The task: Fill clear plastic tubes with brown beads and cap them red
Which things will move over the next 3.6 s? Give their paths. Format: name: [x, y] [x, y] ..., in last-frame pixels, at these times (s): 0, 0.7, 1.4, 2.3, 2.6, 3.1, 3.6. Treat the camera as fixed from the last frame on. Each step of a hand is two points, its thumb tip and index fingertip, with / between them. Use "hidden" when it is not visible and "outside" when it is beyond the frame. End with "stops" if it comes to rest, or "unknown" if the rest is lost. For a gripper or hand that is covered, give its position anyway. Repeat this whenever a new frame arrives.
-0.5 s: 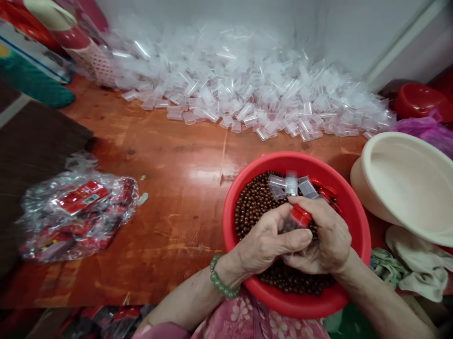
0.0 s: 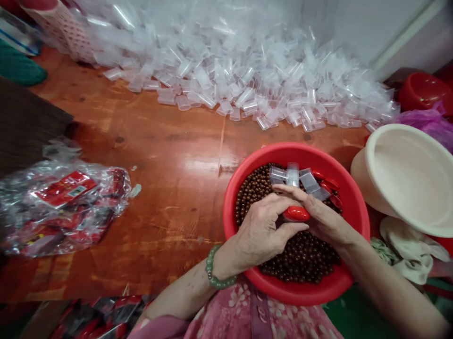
bead-filled clear tube with red cap: [295, 216] [296, 219] [291, 221] [289, 218] [283, 198] [285, 204] [282, 197]
left hand: [308, 224]/[308, 216] [299, 227]/[294, 221] [292, 229]/[294, 221] [295, 226]/[286, 228] [295, 203]/[291, 211] [308, 213]/[311, 204] [302, 202]/[308, 191]
right hand: [306, 203]/[274, 189] [295, 198]/[257, 198] [292, 192]/[254, 206] [291, 177]/[254, 196] [274, 241]/[281, 184] [272, 217]/[284, 184] [273, 214]/[283, 182]

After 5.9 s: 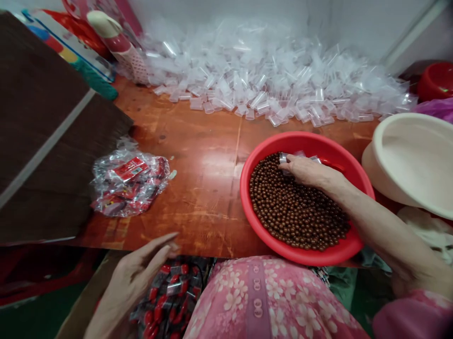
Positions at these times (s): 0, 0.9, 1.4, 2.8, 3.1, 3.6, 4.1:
clear plastic tube: [284, 162] [286, 167] [282, 169] [278, 186] [283, 182] [283, 168] [282, 165]
left hand: [169, 245]/[175, 236] [209, 207]/[204, 202] [210, 207]/[206, 202] [279, 197]/[273, 166] [287, 195]/[286, 171] [281, 188]/[269, 159] [275, 184]/[266, 158]
right hand: [293, 171]/[280, 172] [293, 173]/[284, 174] [287, 174]/[278, 170] [286, 194]/[268, 177] [290, 184]/[272, 173] [286, 174]/[280, 160] [284, 169]/[273, 157]

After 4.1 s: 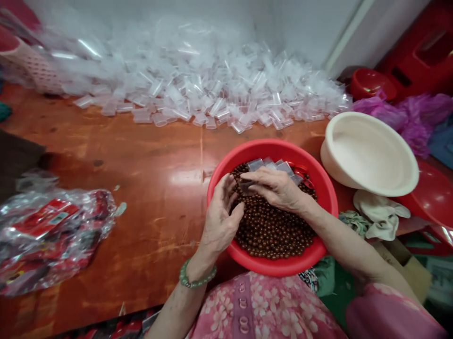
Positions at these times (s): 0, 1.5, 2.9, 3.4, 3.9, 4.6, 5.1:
clear plastic tube: [247, 186] [252, 210] [251, 211] [251, 210] [248, 210] [239, 205] [233, 202]
red cap: hidden hidden [255, 202] [264, 197] [275, 195] [261, 186] [258, 195]
left hand: [246, 202]/[233, 175] [255, 216]/[259, 202] [257, 217]/[264, 211] [258, 217]/[263, 211] [255, 216]/[260, 207] [252, 209]/[251, 204] [247, 203]/[249, 191]
right hand: [252, 186]/[238, 175] [300, 171]/[300, 171] [273, 200]/[257, 198] [292, 201]/[266, 195] [299, 201]/[274, 193] [271, 193]/[263, 187] [260, 194]/[260, 191]

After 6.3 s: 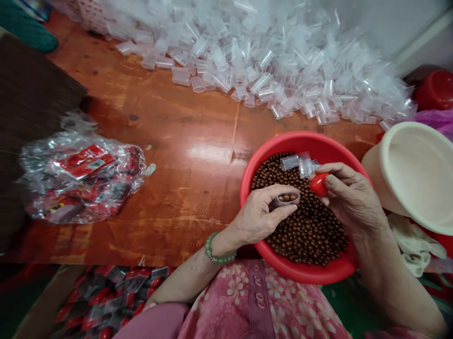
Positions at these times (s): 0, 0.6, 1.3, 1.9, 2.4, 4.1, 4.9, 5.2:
red cap: [319, 185] [287, 186] [283, 183] [293, 188] [281, 183] hidden hidden hidden
clear plastic tube: [290, 163] [290, 163] [290, 163] [290, 163] [290, 163] [290, 163] [287, 176] [280, 176]
left hand: [298, 208]/[304, 195] [300, 222]/[307, 207] [285, 198]/[295, 197] [297, 208]/[309, 202] [294, 199]/[300, 187] [201, 258]/[208, 240] [272, 189]/[274, 165] [255, 180]/[268, 161]
right hand: [322, 179]/[318, 172] [291, 185]/[292, 176] [269, 226]/[278, 178] [277, 209]/[288, 178] [276, 203]/[279, 171] [297, 172]/[287, 161] [283, 186]/[279, 177] [282, 179]/[277, 181]

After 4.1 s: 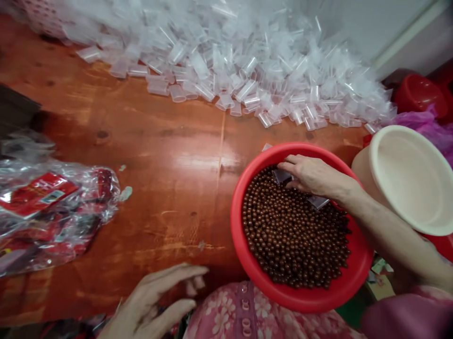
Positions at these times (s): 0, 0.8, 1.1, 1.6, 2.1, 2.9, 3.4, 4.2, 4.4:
clear plastic tube: [282, 175] [280, 193] [273, 190] [266, 216] [284, 215] [291, 217] [292, 217] [299, 226] [302, 228]
red cap: hidden hidden hidden hidden hidden hidden [349, 206] [347, 199] [328, 224]
left hand: [189, 302]/[197, 276] [266, 213]/[266, 189] [247, 205]/[259, 183] [246, 203]/[258, 186] [272, 220]/[274, 183] [288, 223]/[292, 199] [294, 227]/[298, 216] [309, 239]/[303, 214] [309, 240]/[303, 215]
right hand: [290, 184]/[279, 173] [278, 202]/[272, 192] [276, 192]/[270, 194] [270, 229]/[254, 213] [286, 226]/[265, 205] [308, 216]/[302, 198] [336, 174]/[331, 171] [346, 207]/[340, 197] [346, 242]/[333, 224]

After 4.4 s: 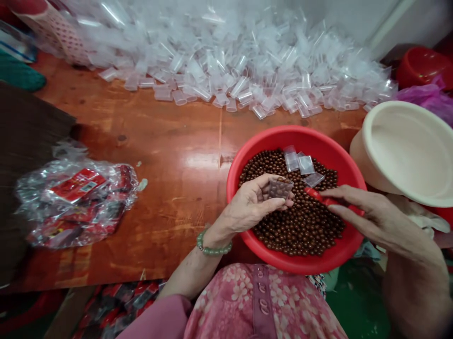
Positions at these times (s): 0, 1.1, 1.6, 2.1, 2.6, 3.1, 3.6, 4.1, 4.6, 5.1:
clear plastic tube: [280, 189] [270, 188] [274, 193] [272, 188] [276, 190] [283, 194] [278, 193] [275, 192] [271, 191] [269, 193]
red cap: [316, 196] [292, 191] [289, 177] [300, 184] [310, 172] [295, 180] [285, 181] [282, 183] [277, 181] [275, 182]
left hand: [289, 201]/[287, 184] [284, 195]/[281, 187] [286, 202]/[285, 199] [284, 196]/[285, 188] [283, 207]/[291, 184] [297, 201]/[298, 193] [289, 198]/[291, 194] [283, 199]/[287, 201] [284, 192]/[282, 198] [281, 191]/[281, 200]
right hand: [331, 208]/[319, 194] [290, 196]/[280, 183] [288, 178]/[278, 171] [301, 184]/[293, 175] [311, 172]/[306, 161] [300, 181]/[294, 171] [287, 184]/[282, 175] [285, 188]/[276, 182] [265, 211]/[272, 170] [266, 202]/[268, 171]

